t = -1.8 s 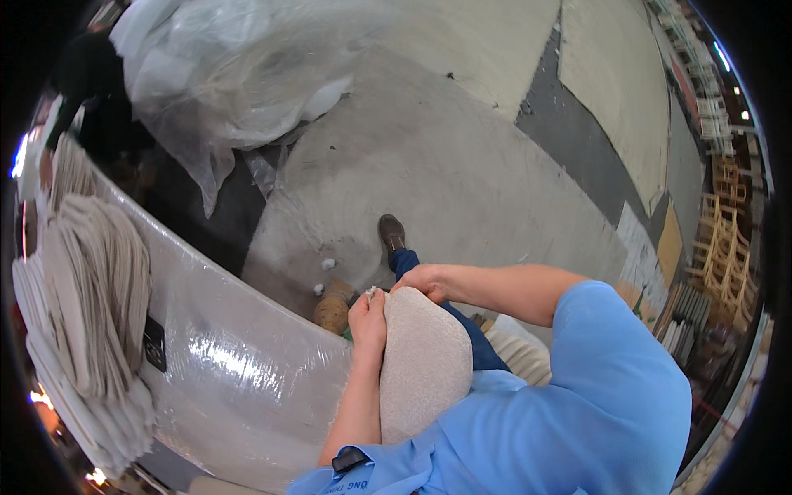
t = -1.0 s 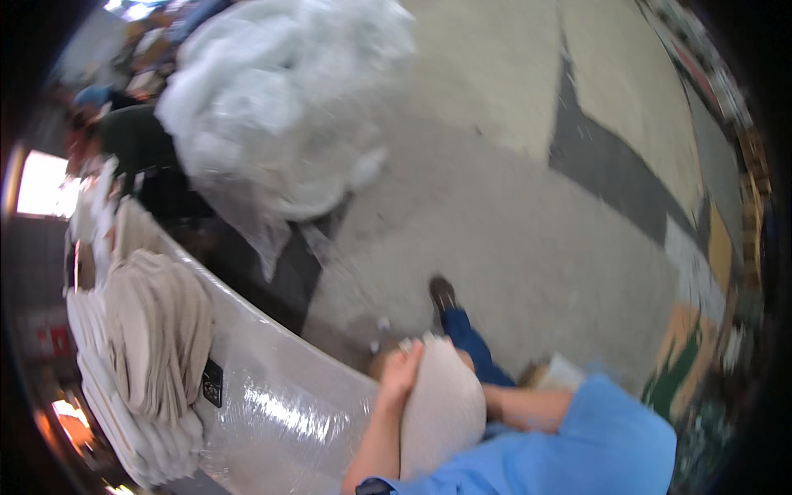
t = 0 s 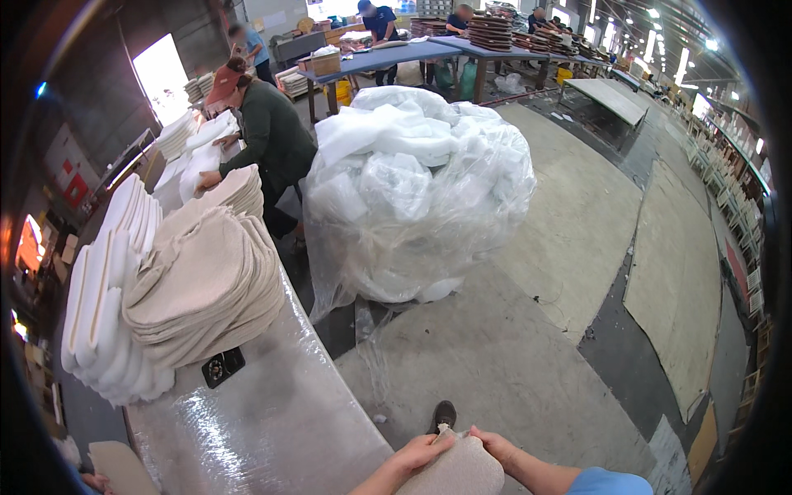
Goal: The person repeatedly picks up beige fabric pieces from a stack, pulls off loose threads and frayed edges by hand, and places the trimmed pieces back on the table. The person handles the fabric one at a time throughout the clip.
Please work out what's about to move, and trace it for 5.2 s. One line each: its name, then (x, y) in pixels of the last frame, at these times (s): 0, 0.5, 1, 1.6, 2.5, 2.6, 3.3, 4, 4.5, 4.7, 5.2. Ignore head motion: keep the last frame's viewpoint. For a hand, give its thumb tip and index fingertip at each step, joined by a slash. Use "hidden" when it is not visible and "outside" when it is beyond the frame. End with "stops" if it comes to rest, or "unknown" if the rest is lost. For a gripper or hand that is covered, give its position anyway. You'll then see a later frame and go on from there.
beige fabric-covered cushion: (458, 476) outside outside outside (321, 434) (317, 428) (375, 490) (371, 494) (379, 487) (382, 484) (386, 487)
left hand: (451, 436)/(450, 448) (452, 445)/(446, 450) (447, 440)/(443, 448) outside (291, 429)/(304, 414) (305, 421)/(336, 418) (358, 475)/(347, 473) (386, 437)/(386, 447) (376, 432)/(378, 448) (382, 427)/(382, 443) (393, 429)/(390, 445)
right hand: (470, 428)/(455, 442) (459, 440)/(458, 447) (452, 446)/(450, 449) (454, 424)/(447, 441) (355, 486)/(358, 436) outside/(333, 470) (417, 462)/(413, 465) (439, 458)/(430, 458) (443, 444)/(426, 448) stops

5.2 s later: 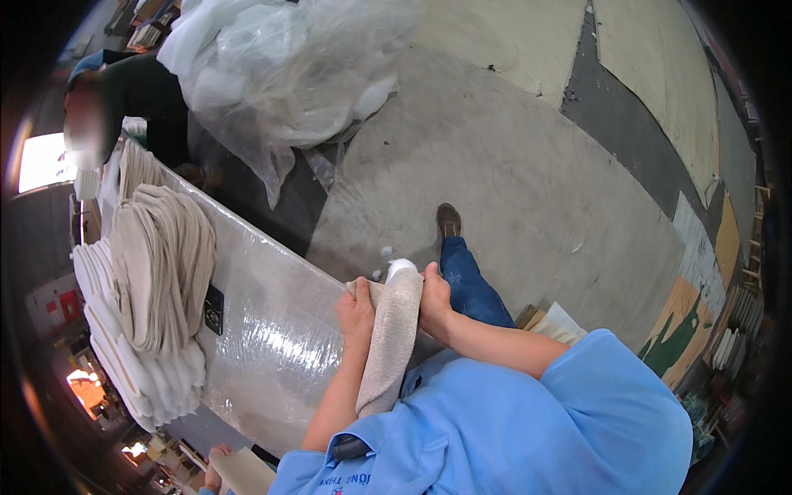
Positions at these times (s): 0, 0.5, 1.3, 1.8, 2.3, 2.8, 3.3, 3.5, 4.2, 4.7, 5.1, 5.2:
beige fabric-covered cushion: (390, 340) (423, 341) (388, 348) (400, 344) (401, 341) (389, 341) (397, 344) (408, 344) (419, 344) (449, 340) (409, 346) (408, 345)
left hand: (362, 278)/(371, 294) (384, 271)/(383, 283) (370, 284)/(376, 295) (389, 276)/(398, 283) (395, 280)/(398, 288) (446, 265)/(426, 269) (440, 274)/(424, 281) (435, 265)/(427, 279) (411, 259)/(406, 273) (429, 252)/(425, 264) (414, 257)/(408, 277) (422, 257)/(413, 275)
right hand: (430, 261)/(411, 275) (423, 263)/(410, 277) (423, 275)/(419, 282) (425, 279)/(424, 281) (416, 271)/(414, 278) (439, 278)/(420, 283) (449, 265)/(429, 274) (449, 258)/(429, 270) (412, 254)/(411, 265) (429, 253)/(434, 261) (420, 250)/(418, 266) (432, 247)/(424, 263)

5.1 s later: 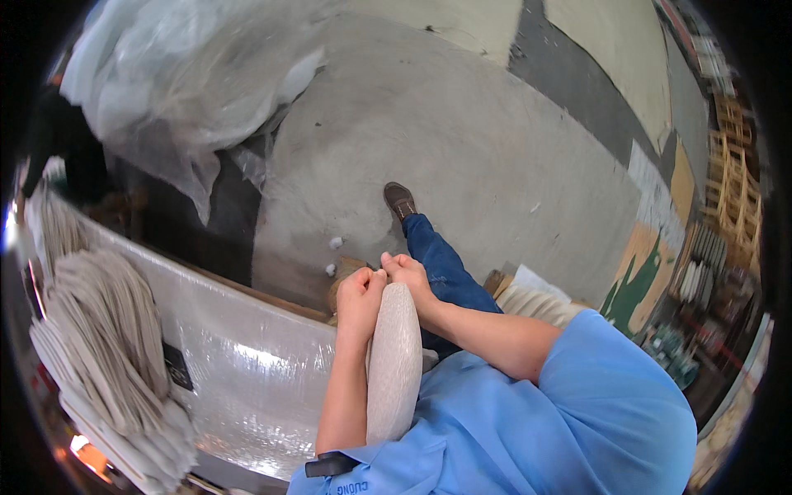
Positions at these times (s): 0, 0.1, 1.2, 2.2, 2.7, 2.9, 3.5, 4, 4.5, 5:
beige fabric-covered cushion: (395, 365) (394, 366) (391, 352) (401, 356) (403, 355) (404, 348) (381, 386) (358, 417) (290, 345) (305, 390)
left hand: (381, 269)/(377, 292) (391, 268)/(384, 290) (382, 269)/(384, 287) (384, 275)/(386, 295) (379, 276)/(382, 297) (376, 272)/(380, 291) (385, 467)/(359, 435) (352, 454)/(327, 442) (262, 369)/(274, 339) (294, 381)/(323, 354)
right hand: (383, 252)/(383, 270) (396, 249)/(389, 267) (438, 258)/(401, 259) (400, 260)/(386, 276) (386, 273)/(386, 275) (424, 252)/(399, 267) (405, 223)/(382, 258) (385, 372)/(350, 337) (358, 382)/(337, 342) (329, 352)/(331, 326)

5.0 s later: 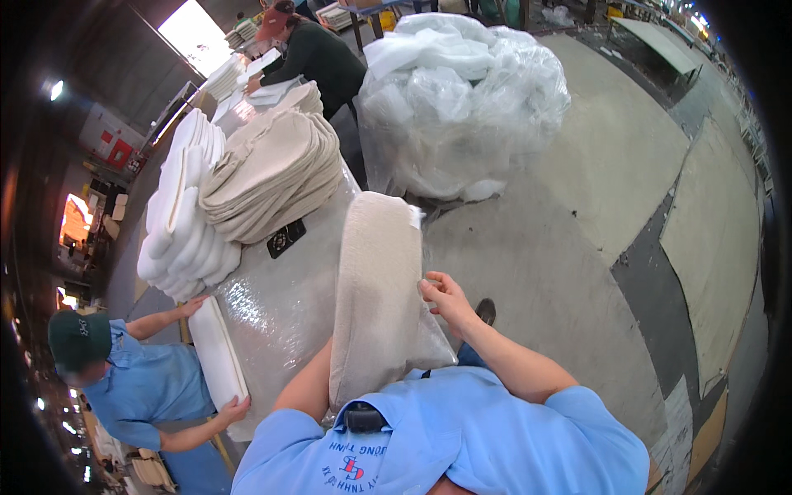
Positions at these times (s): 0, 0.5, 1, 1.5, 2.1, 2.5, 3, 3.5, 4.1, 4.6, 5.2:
beige fabric-covered cushion: (377, 297) (420, 329) (425, 332) (436, 331) (437, 327) (438, 341) (449, 343) (452, 324) (441, 324) (425, 320) (444, 314)
left hand: (384, 281)/(410, 288) (401, 304)/(397, 302) (413, 300)/(412, 303) (416, 286)/(409, 293) (416, 291)/(409, 301) (444, 280)/(434, 289) (452, 283)/(440, 291) (455, 260)/(444, 268) (421, 289)/(413, 297) (416, 304)/(413, 313) (410, 297)/(406, 306)
right hand: (422, 279)/(427, 279) (440, 312)/(443, 311) (458, 311)/(451, 307) (455, 303)/(446, 301) (442, 301)/(441, 300) (454, 315)/(444, 317) (471, 309)/(453, 308) (478, 282)/(462, 282) (462, 300)/(449, 305) (463, 282)/(453, 292) (465, 299)/(451, 305)

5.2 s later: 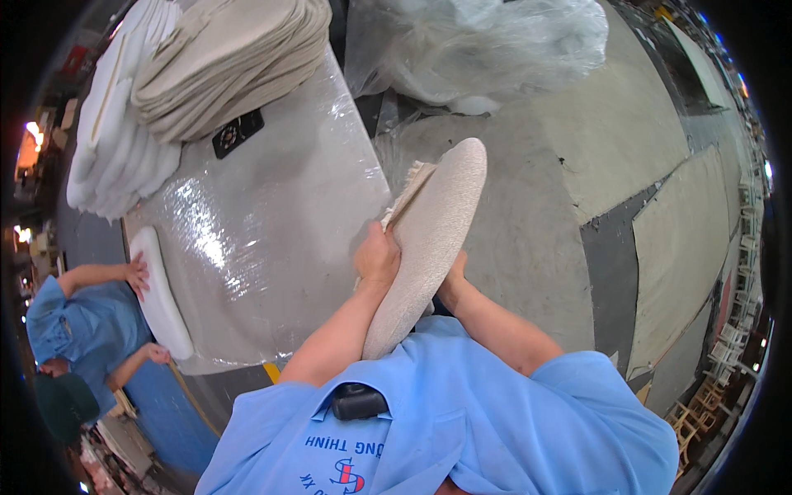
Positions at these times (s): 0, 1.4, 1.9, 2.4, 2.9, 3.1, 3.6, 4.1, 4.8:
beige fabric-covered cushion: (423, 247) (409, 235) (412, 243) (379, 278) (379, 283) (386, 284) (384, 289) (396, 288) (378, 272)
left hand: (390, 225)/(381, 233) (387, 243)/(371, 239) (359, 325)/(340, 289) (334, 360)/(326, 313) (366, 239)/(349, 226) (372, 230)/(360, 225) (378, 214)/(367, 222) (376, 211)/(370, 222) (340, 247)/(329, 249)
right hand: (448, 232)/(429, 234) (468, 198)/(459, 203) (482, 124)/(447, 142) (460, 212)/(429, 233) (401, 204)/(414, 209) (397, 220)/(414, 214) (387, 199)/(393, 203) (384, 193)/(391, 195) (390, 200)/(395, 199)

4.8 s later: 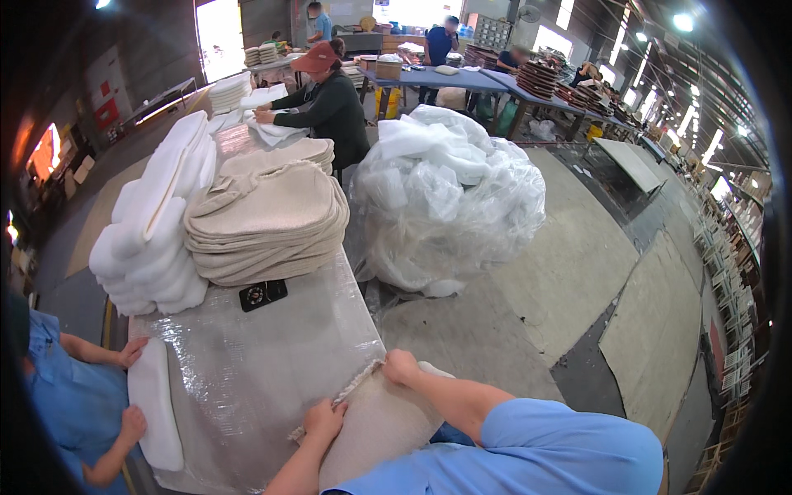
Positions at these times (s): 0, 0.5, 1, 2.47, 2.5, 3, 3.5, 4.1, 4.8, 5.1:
left hand: (348, 400)/(336, 403) (337, 398)/(330, 409) (415, 419)/(409, 400) (335, 479)/(286, 478) (334, 477)/(287, 477) (315, 451)/(277, 448) (405, 437)/(394, 412) (385, 417)/(379, 400) (335, 476)/(325, 458) (306, 453)/(300, 441)
right hand: (385, 367)/(388, 367) (379, 371)/(381, 369) (393, 366)/(386, 340) (418, 410)/(418, 361) (416, 409)/(417, 361) (388, 382)/(400, 359) (413, 419)/(396, 413) (394, 401)/(377, 398) (407, 426)/(386, 422) (370, 385)/(359, 383)

